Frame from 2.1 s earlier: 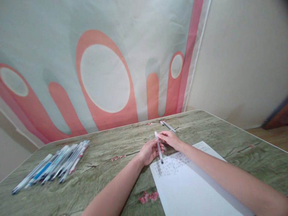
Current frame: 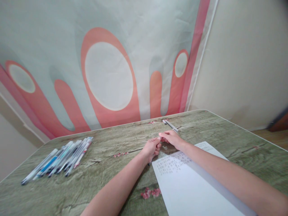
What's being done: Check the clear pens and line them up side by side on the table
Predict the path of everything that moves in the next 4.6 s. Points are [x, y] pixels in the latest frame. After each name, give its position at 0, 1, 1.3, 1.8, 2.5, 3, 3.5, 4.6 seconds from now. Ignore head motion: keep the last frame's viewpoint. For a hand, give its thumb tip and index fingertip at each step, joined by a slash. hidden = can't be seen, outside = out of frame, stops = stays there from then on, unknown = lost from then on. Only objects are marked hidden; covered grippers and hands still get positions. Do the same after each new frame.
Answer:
translucent pen cap: hidden [162, 131] [161, 121] [159, 121] [160, 121] stops
right hand: [160, 134]/[162, 140] [165, 127]/[163, 131] [161, 120]/[160, 122] [158, 121]/[159, 122] [162, 124]/[158, 121] [168, 121]/[169, 118] [169, 126]/[170, 124] [166, 125]/[164, 121]

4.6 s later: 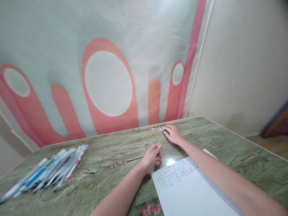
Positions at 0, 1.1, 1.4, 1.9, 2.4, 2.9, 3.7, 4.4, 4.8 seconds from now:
right hand: [165, 132]/[163, 128] [163, 133]/[162, 129] [163, 133]/[162, 129] [167, 129]/[167, 126] [167, 131]/[167, 127] [160, 138]/[158, 139] [157, 141]/[158, 143] [162, 127]/[162, 129] [161, 129]/[161, 131]

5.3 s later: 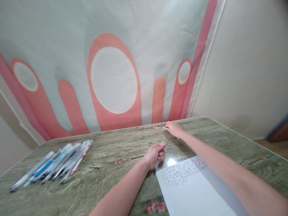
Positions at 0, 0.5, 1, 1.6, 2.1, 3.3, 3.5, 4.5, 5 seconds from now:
clear pen: [159, 158] [159, 158] [159, 158] [151, 143] [153, 137] stops
left hand: [164, 145]/[164, 147] [164, 144]/[165, 147] [163, 144]/[164, 146] [147, 136]/[148, 134] [150, 137]/[149, 134] [151, 137]/[150, 139] stops
right hand: [165, 128]/[165, 129] [166, 128]/[165, 129] [165, 128]/[164, 129] [158, 155]/[160, 157] [165, 140]/[163, 145] [166, 138]/[165, 144] [167, 137]/[165, 143] [166, 137]/[166, 144] [166, 139]/[165, 143]

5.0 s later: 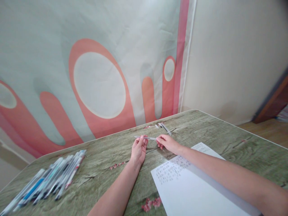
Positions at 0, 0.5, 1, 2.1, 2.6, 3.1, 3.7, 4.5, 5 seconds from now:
clear pen: [147, 138] [146, 138] [145, 138] [134, 139] [132, 139] [134, 139] stops
thin ink refill: hidden hidden hidden [151, 139] [155, 133] [164, 129] [162, 131] hidden hidden
left hand: [143, 137]/[142, 139] [143, 138]/[142, 139] [142, 138]/[141, 140] [131, 138]/[131, 139] [128, 137]/[129, 139] [131, 136]/[132, 138] stops
right hand: [157, 138]/[157, 142] [157, 140]/[157, 141] [156, 141]/[157, 141] [160, 140]/[159, 142] [163, 135]/[163, 138] [168, 131]/[169, 134] [165, 137]/[168, 138] [156, 127]/[155, 128] [158, 129]/[156, 129]

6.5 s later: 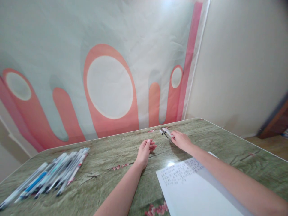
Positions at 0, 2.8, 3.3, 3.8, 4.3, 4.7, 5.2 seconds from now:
left hand: [150, 140]/[152, 141] [152, 141]/[152, 141] [152, 141]/[153, 140] [152, 142]/[152, 142] [133, 141]/[132, 138] [89, 166]/[79, 162] [88, 168]/[85, 162]

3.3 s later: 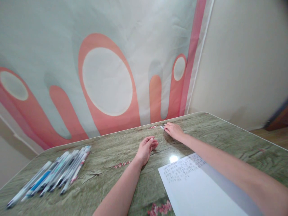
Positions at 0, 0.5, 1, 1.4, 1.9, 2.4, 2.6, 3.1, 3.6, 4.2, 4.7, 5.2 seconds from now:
clear pen: hidden hidden hidden hidden hidden [82, 165] [83, 166] [116, 157] [150, 155] stops
left hand: [153, 139]/[154, 138] [153, 140]/[154, 140] [133, 139]/[133, 136] [90, 165]/[81, 161] [90, 167]/[87, 161] [88, 168]/[84, 165] [87, 167]/[85, 165] [121, 156]/[123, 153] [153, 140]/[157, 142] [154, 139]/[155, 144] [154, 140]/[156, 143] [151, 138]/[156, 142]
right hand: [165, 129]/[166, 130] [166, 170]/[164, 170] [165, 173]/[163, 175] [165, 174]/[163, 175] [165, 174]/[163, 175] [165, 173]/[163, 175] [165, 174]/[163, 176] [166, 171]/[163, 173] [153, 135]/[150, 137] [151, 136]/[152, 143] [152, 136]/[153, 142] [156, 131]/[154, 137]

